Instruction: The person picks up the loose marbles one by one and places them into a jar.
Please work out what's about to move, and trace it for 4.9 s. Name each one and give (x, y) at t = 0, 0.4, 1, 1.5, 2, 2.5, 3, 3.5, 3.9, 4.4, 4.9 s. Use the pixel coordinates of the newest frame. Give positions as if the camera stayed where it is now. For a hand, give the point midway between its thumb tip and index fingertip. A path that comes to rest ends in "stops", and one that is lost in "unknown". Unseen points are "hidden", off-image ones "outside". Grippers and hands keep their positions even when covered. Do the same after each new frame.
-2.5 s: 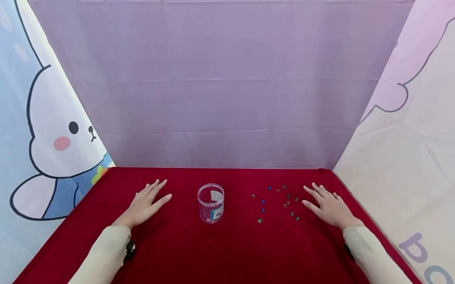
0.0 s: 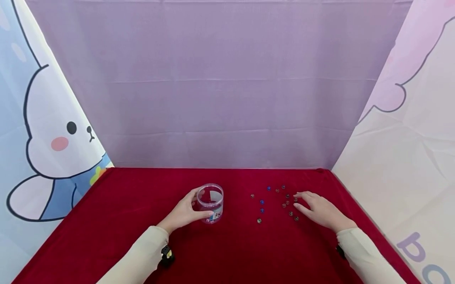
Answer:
dark green glass marble: (296, 219) (296, 219) (296, 218) (296, 218) (296, 217) (294, 215) (287, 210) (280, 207) (273, 203) (264, 200) (253, 197)
right hand: (294, 203) (294, 209) (294, 219) (293, 222) (293, 221) (292, 218) (287, 214) (280, 210) (273, 207) (263, 203) (253, 200)

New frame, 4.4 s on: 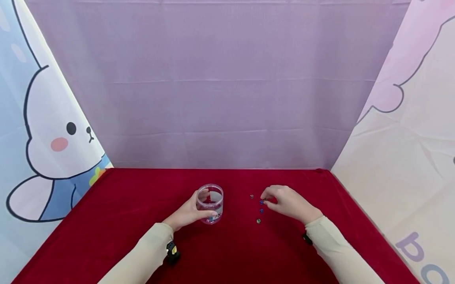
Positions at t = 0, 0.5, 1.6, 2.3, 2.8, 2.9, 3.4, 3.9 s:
dark green glass marble: (263, 200) (253, 197) (226, 192) (218, 193) hidden hidden hidden hidden
right hand: (262, 203) (252, 200) (224, 195) (216, 195) (217, 196) (218, 196) (227, 197) (239, 201)

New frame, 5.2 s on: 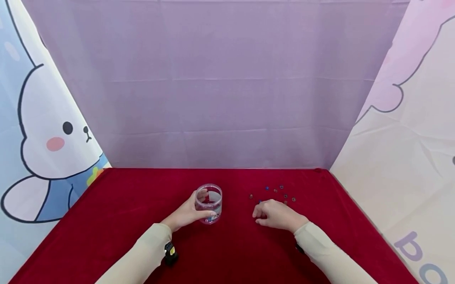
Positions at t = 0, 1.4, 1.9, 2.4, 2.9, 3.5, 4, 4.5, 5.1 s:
green and yellow glass marble: hidden (250, 212) (245, 203) (237, 197) (229, 193) (219, 191) (214, 191) hidden hidden
right hand: (255, 221) (249, 215) (243, 206) (235, 200) (227, 197) (216, 194) (212, 194) (212, 195) (222, 195)

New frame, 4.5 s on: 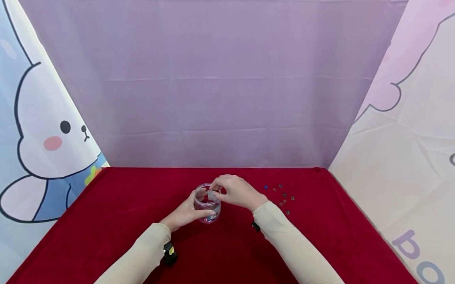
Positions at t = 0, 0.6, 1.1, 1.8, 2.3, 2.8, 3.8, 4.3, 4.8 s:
right hand: (211, 194) (221, 194) (235, 195) (248, 199) (255, 204) (256, 208) stops

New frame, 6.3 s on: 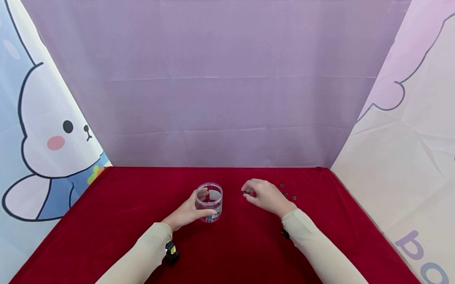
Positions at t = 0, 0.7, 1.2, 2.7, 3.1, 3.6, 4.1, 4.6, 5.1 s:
blue glass marble: (245, 192) (231, 188) (224, 188) hidden hidden hidden hidden hidden hidden
right hand: (242, 196) (229, 191) (222, 191) (222, 193) (233, 193) (247, 194) (255, 196) (258, 199) (258, 202)

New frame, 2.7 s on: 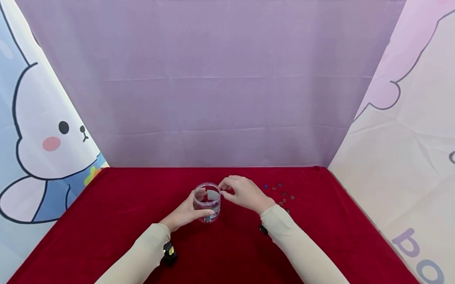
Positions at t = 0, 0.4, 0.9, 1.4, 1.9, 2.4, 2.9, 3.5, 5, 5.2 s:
blue glass marble: hidden hidden hidden hidden hidden hidden (259, 200) (259, 199) (252, 193) (250, 192)
right hand: (219, 193) (231, 193) (244, 194) (253, 196) (255, 199) (256, 202) (256, 203) (257, 203) (250, 196) (248, 194)

